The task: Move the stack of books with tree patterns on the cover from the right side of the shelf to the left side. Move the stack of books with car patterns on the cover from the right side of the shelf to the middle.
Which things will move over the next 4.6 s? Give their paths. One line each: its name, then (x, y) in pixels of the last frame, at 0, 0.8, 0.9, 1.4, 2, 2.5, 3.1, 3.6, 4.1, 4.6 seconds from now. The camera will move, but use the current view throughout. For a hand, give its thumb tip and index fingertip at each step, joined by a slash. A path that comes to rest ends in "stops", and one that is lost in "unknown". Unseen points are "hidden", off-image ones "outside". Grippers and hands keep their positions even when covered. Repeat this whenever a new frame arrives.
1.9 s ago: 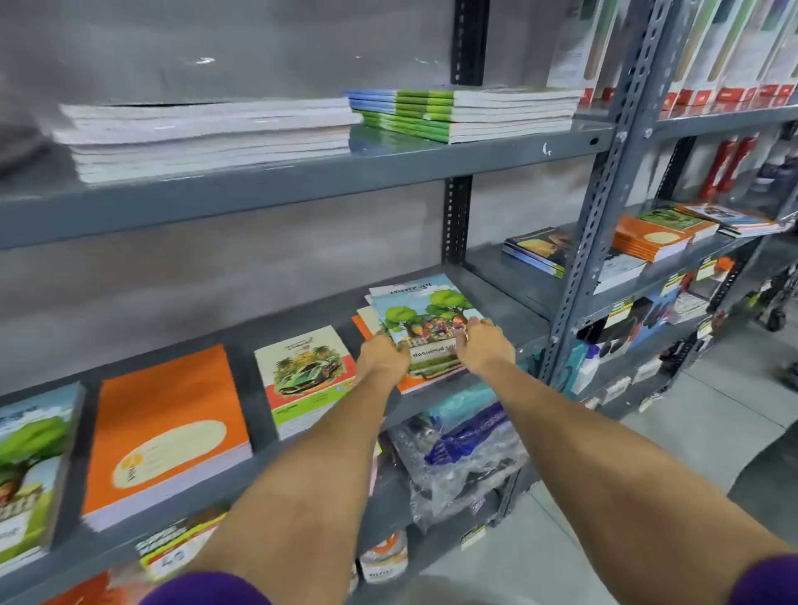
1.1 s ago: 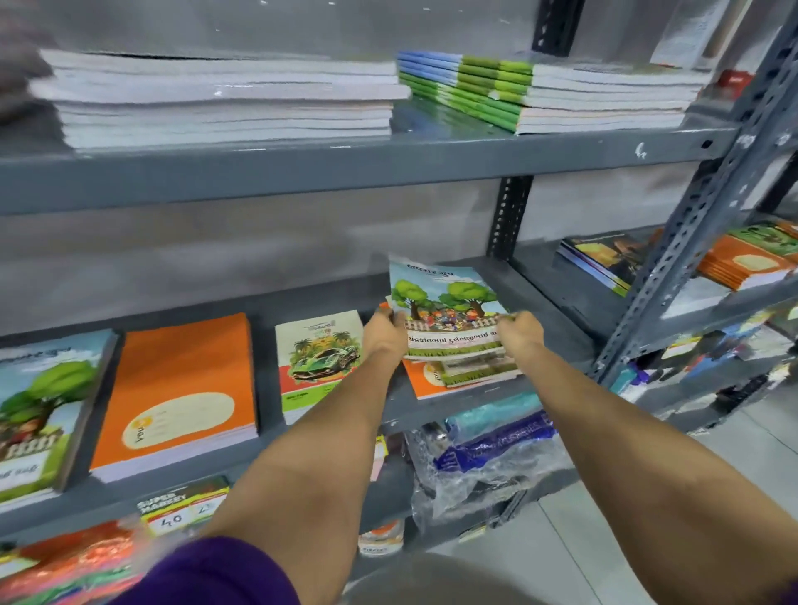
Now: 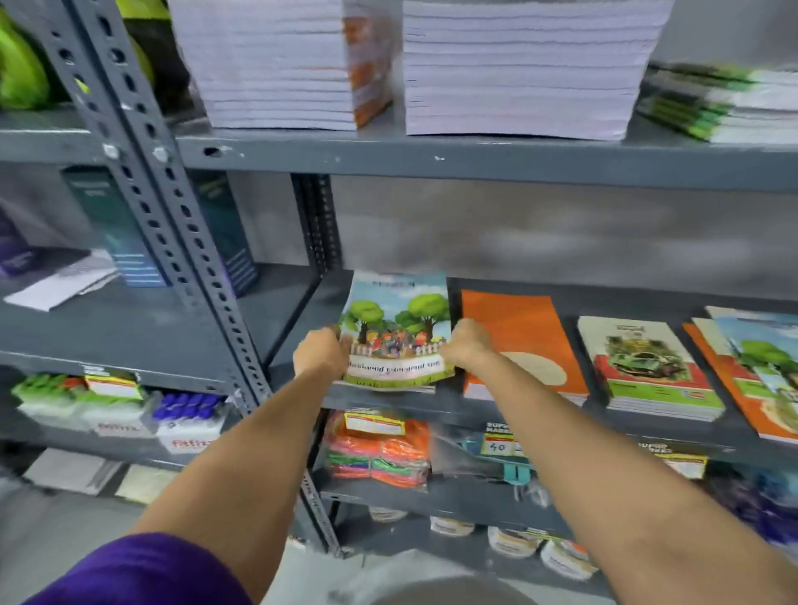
tree-cover book: (397, 328) (369, 335) (369, 335) (369, 335) (369, 335) (369, 335) (369, 335) hidden hidden hidden
tree-cover book: (767, 362) (767, 362) (767, 362) outside outside (596, 299) (398, 330) (396, 337) (388, 339) (388, 339)
left hand: (347, 336)/(337, 347) (478, 329)/(467, 329) (537, 332)/(524, 331) (774, 382)/(739, 375) (764, 332)/(735, 349) (549, 292)/(532, 310) (355, 327)/(338, 340) (368, 336)/(349, 339) (523, 329)/(506, 330) (744, 359)/(716, 353)
right hand: (448, 350)/(451, 352) (616, 356)/(625, 350) (673, 367)/(688, 363) outside outside (655, 326)/(677, 333) (443, 351)/(455, 351) (450, 346)/(470, 354) (630, 356)/(640, 356) outside

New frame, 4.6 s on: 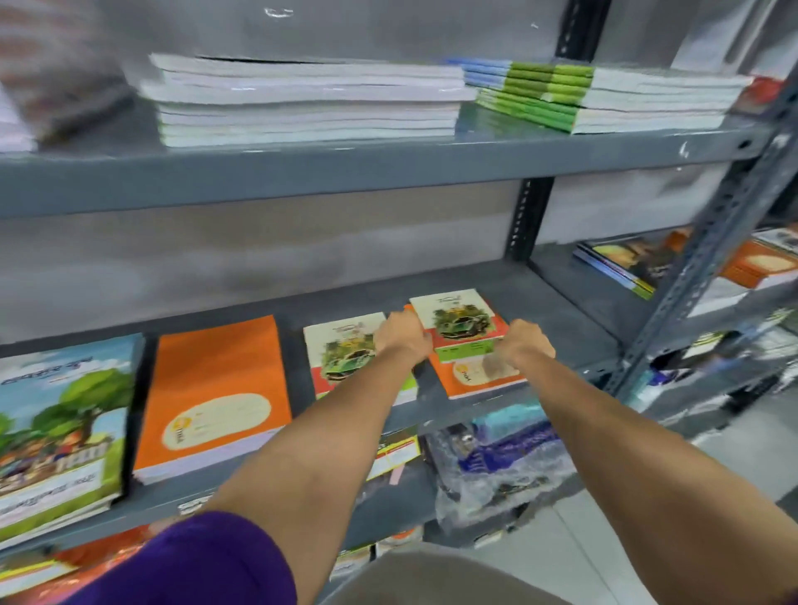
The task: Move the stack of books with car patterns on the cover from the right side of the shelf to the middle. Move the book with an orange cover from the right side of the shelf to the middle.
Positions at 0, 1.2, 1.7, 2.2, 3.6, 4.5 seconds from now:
car-cover book: (459, 323) (395, 312) (355, 353) (367, 351) (358, 357) (358, 357)
orange book: (474, 362) (474, 362) (474, 362) (477, 341) (408, 293) (208, 387)
left hand: (428, 333)/(413, 332) (350, 336)/(343, 329) (318, 370)/(309, 375) (358, 354)/(348, 344) (358, 301)/(356, 308) (151, 405)/(146, 410)
right hand: (499, 348)/(513, 341) (411, 327)/(443, 344) (373, 362)/(411, 373) (444, 340)/(454, 352) (437, 325)/(448, 313) (256, 398)/(267, 383)

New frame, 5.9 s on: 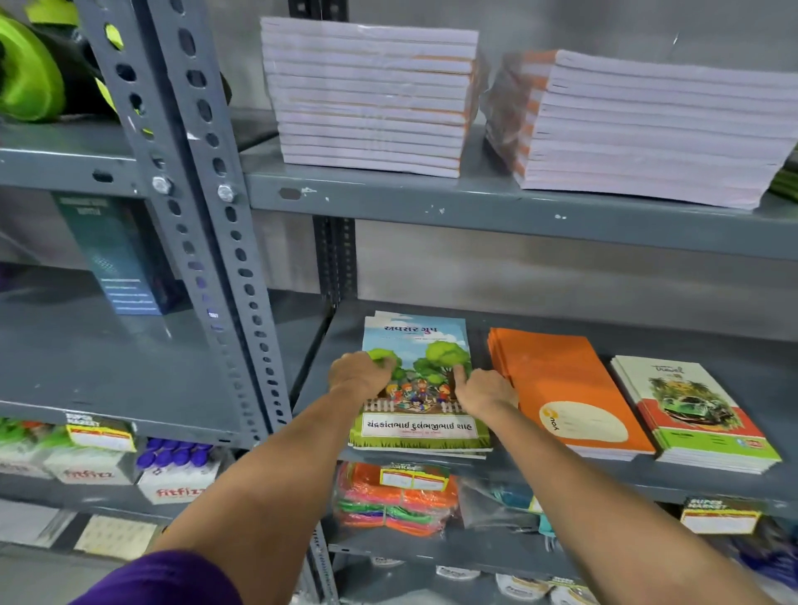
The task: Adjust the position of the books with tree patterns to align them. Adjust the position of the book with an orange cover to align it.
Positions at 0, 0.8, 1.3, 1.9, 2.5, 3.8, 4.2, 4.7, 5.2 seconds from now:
left hand: (395, 354)/(366, 376) (391, 448)/(384, 348) (385, 443)/(377, 364) (383, 443)/(372, 361) (380, 445)/(370, 373) (399, 375)/(372, 369) (546, 447)/(496, 407) (541, 466)/(508, 423) (541, 461)/(506, 420)
right hand: (455, 360)/(467, 403) (445, 468)/(458, 377) (446, 450)/(457, 372) (448, 451)/(459, 377) (449, 451)/(451, 370) (481, 393)/(486, 407) (623, 428)/(618, 407) (598, 470)/(620, 439) (595, 471)/(618, 439)

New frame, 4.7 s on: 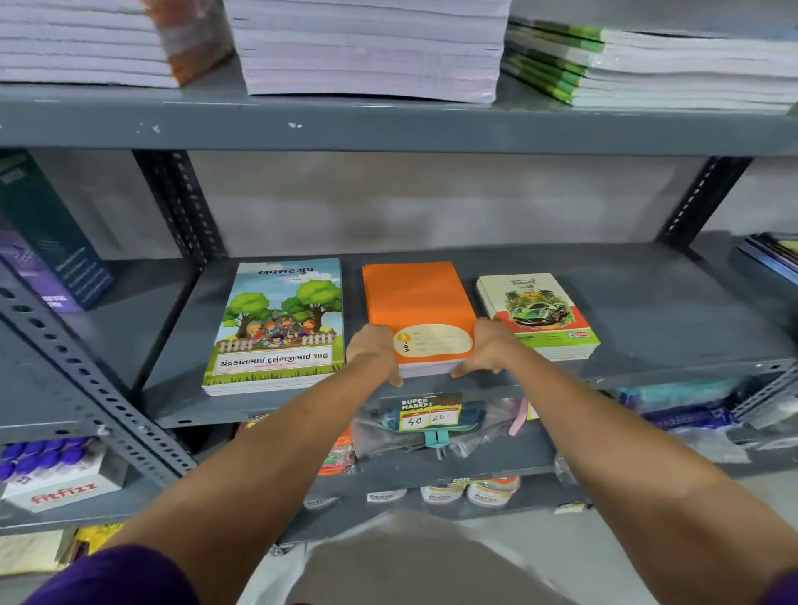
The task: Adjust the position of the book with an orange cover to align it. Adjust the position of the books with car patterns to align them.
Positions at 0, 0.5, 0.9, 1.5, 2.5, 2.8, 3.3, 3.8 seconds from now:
left hand: (402, 388)/(375, 356) (402, 384)/(373, 353) (419, 354)/(386, 344) (387, 335)/(394, 346) (504, 330)/(501, 331) (539, 351)/(525, 342) (521, 368)/(488, 309) (526, 365)/(487, 299)
right hand: (450, 382)/(472, 351) (448, 383)/(473, 352) (444, 324)/(468, 331) (473, 320)/(470, 334) (575, 323)/(577, 330) (575, 339)/(574, 328) (573, 367)/(571, 303) (573, 368)/(580, 307)

